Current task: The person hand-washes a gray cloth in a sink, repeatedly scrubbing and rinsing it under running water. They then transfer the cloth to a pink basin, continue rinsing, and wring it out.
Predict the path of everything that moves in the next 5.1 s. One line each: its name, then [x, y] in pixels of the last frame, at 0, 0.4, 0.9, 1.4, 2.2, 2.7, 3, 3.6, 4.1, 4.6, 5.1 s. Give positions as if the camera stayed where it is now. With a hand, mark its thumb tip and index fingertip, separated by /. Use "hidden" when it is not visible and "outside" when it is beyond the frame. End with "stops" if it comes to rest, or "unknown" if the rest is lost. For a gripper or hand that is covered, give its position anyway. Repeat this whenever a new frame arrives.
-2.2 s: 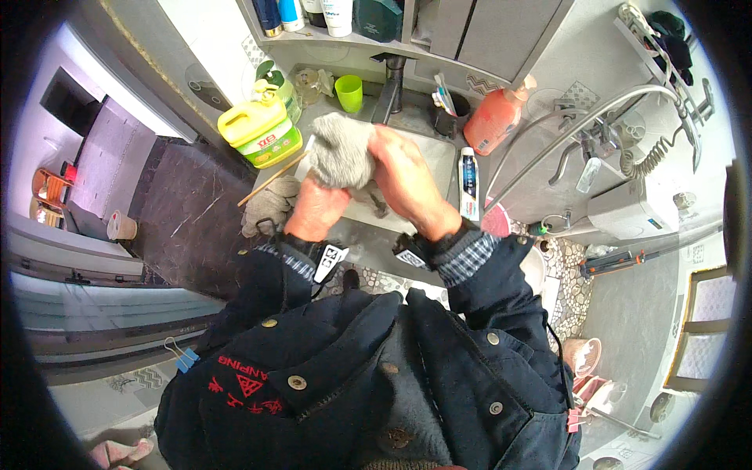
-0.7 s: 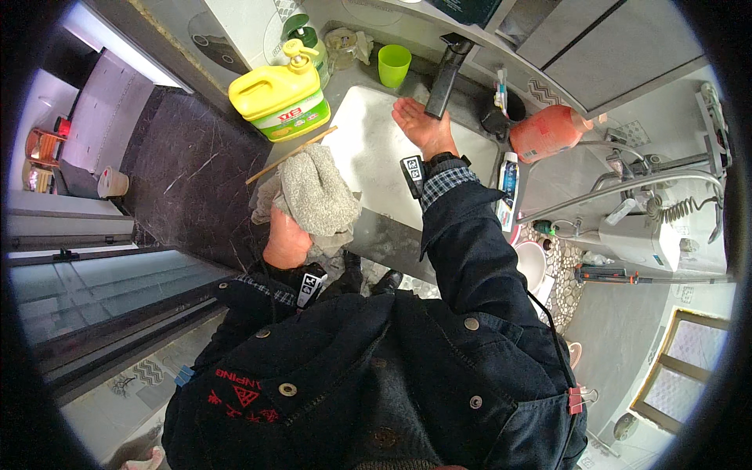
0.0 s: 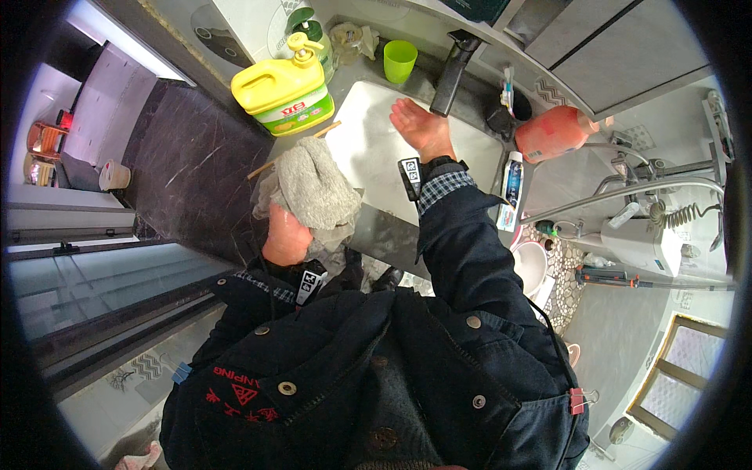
gray cloth with dark stripes: [317, 188] [310, 184] [308, 182] [307, 178] [325, 165] [366, 175] [388, 198] [553, 325] [556, 348] [537, 355] [563, 324]
black faucet lever: [465, 40] [465, 40] [465, 40] [465, 40] [465, 40] [465, 40] [465, 40] [465, 40] [465, 40] [466, 44] [521, 82]
left hand: [282, 182]/[301, 163] [279, 177]/[300, 159] [278, 176]/[297, 159] [276, 175]/[295, 155] [305, 170]/[318, 151] [342, 173]/[343, 147] [347, 185]/[353, 164] [446, 237]/[452, 227] [449, 87]/[441, 61] [432, 73]/[444, 47] [472, 190]/[485, 172]
right hand: [426, 101]/[399, 101] [438, 118]/[414, 116] [430, 112]/[406, 113] [415, 173]/[414, 183] [485, 152]/[479, 148] [401, 208]/[390, 173] [441, 216]/[430, 198] [613, 343]/[607, 319] [597, 376]/[596, 358] [587, 372]/[585, 357] [601, 328]/[596, 322]

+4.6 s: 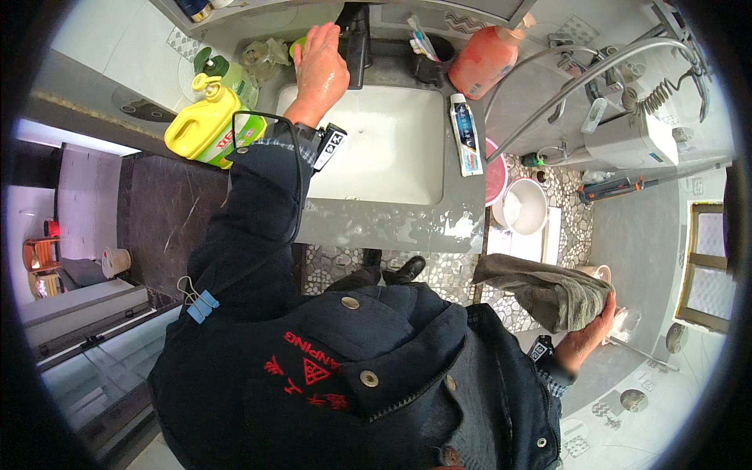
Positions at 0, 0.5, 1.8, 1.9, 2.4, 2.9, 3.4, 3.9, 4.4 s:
gray cloth with dark stripes: [552, 291] [569, 250] [470, 174] [468, 178] [476, 180] [477, 186] [469, 180] stops
black faucet lever: [353, 14] [396, 21] hidden hidden hidden hidden hidden hidden hidden
left hand: [336, 55]/[337, 26] [395, 146]/[405, 123] [467, 206]/[468, 204] [468, 204]/[470, 201] [465, 182]/[474, 179] [477, 176]/[477, 174] [457, 177]/[458, 182] [464, 176]/[468, 170] [465, 177]/[467, 174]
right hand: [612, 293]/[605, 277] [612, 242]/[605, 237] [484, 186]/[480, 171] [480, 186]/[475, 172] [484, 187]/[481, 184] [477, 172]/[479, 174] [479, 181]/[474, 170] [485, 192]/[479, 182] [473, 173]/[472, 173]

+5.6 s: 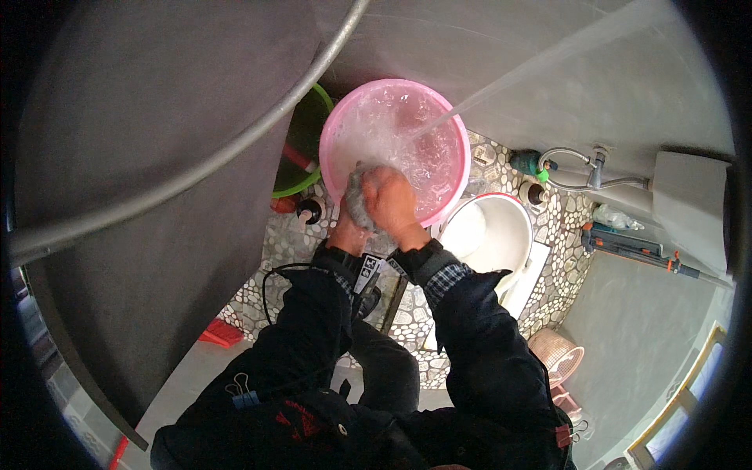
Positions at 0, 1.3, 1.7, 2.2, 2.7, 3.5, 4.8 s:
gray cloth with dark stripes: [358, 197] [358, 175] [394, 173] [381, 177] [356, 177] [370, 169] [395, 164]
left hand: [359, 173]/[374, 168] [349, 174]/[370, 164] [354, 162]/[367, 156] [346, 166]/[366, 168] [351, 178]/[368, 169] [341, 168]/[358, 172] [357, 170]/[351, 160]
right hand: [367, 179]/[373, 176] [354, 190]/[356, 176] [418, 151]/[423, 147] [396, 179]/[391, 173] [354, 191]/[368, 184] [394, 190]/[401, 170] [402, 192]/[397, 179]

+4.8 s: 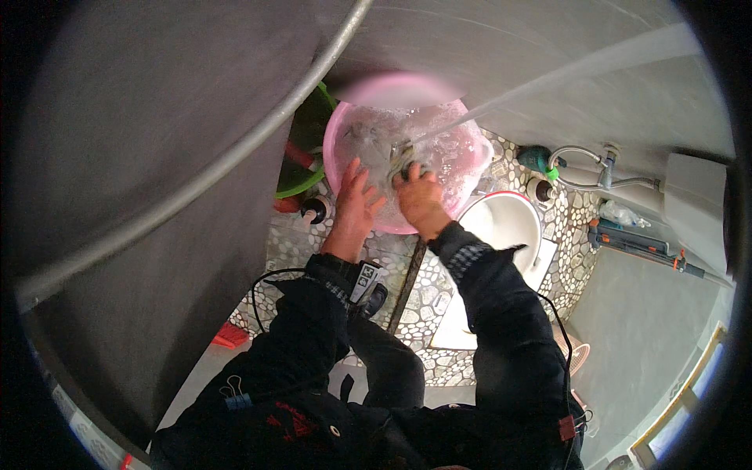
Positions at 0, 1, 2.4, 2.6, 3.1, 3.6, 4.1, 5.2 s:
gray cloth with dark stripes: [401, 162] [416, 225] [407, 279] [406, 264] [397, 205] [411, 285] [435, 329] [391, 287]
left hand: [362, 170]/[355, 159] [404, 224]/[411, 197] [343, 219]/[405, 200] [392, 224]/[398, 193] [397, 195]/[382, 170] [378, 234]/[379, 202] [368, 278]/[429, 233] [418, 247]/[393, 213]
right hand: [408, 191]/[402, 178] [478, 243]/[469, 222] [462, 298]/[422, 275] [435, 275]/[403, 273] [391, 263]/[414, 245] [426, 312]/[408, 275] [483, 342]/[428, 343] [370, 321]/[419, 265]

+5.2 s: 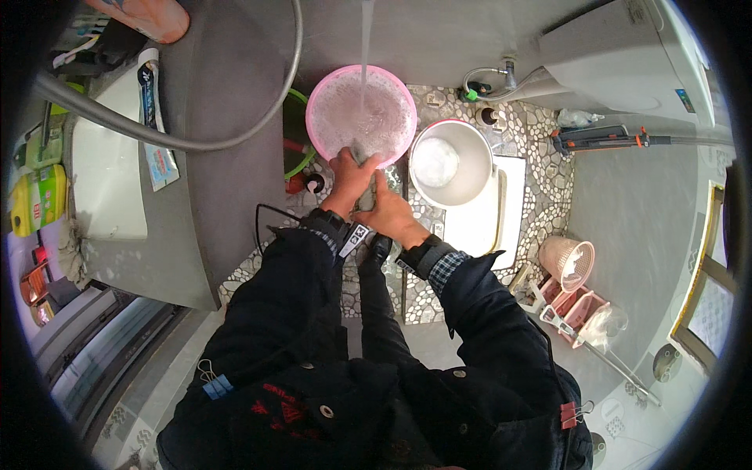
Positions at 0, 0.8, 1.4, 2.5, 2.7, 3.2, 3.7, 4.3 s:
gray cloth with dark stripes: [365, 188] [392, 219] [386, 226] [383, 197] [433, 189] [442, 162] stops
left hand: [374, 158]/[357, 147] [342, 197]/[372, 181] [385, 201]/[382, 196] [382, 181]/[369, 168] [381, 188]/[376, 181] [337, 269]/[340, 259] [105, 279]/[96, 271] [83, 256]/[71, 248]
right hand: [358, 213]/[380, 171] [432, 218]/[388, 220] [381, 243]/[375, 237] [374, 218]/[393, 204] [431, 212]/[436, 202] [479, 219]/[480, 208] [471, 264]/[469, 260] [422, 275]/[420, 274]

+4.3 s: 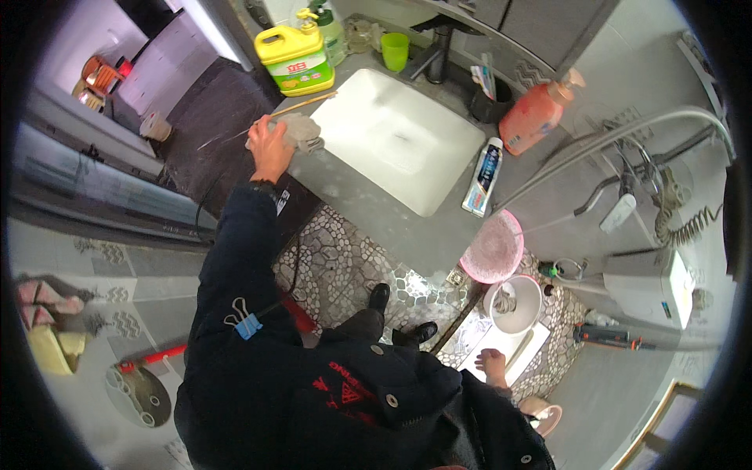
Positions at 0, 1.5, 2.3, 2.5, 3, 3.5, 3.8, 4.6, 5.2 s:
gray rag: [294, 132] [499, 267] [495, 240] [495, 240] [495, 240] [495, 240] [491, 242] [504, 240] [515, 249]
white bucket with red rim: [513, 304] [513, 304] [517, 300] [514, 306] [495, 336] [502, 302] stops
left hand: [285, 144]/[283, 127] [494, 261]/[501, 263] [454, 296]/[459, 301] [448, 304]/[453, 308] [454, 302]/[459, 304] [458, 263]/[470, 261] [457, 260]/[467, 260] [466, 264]/[475, 266] [468, 262]/[475, 263]
right hand: [484, 351]/[481, 351] [518, 271]/[518, 269] [498, 308]/[507, 299] [488, 336]/[493, 333] [463, 356]/[464, 358] [492, 268]/[491, 258] [482, 258]/[480, 252] [495, 252]/[496, 246] [532, 252]/[529, 251]

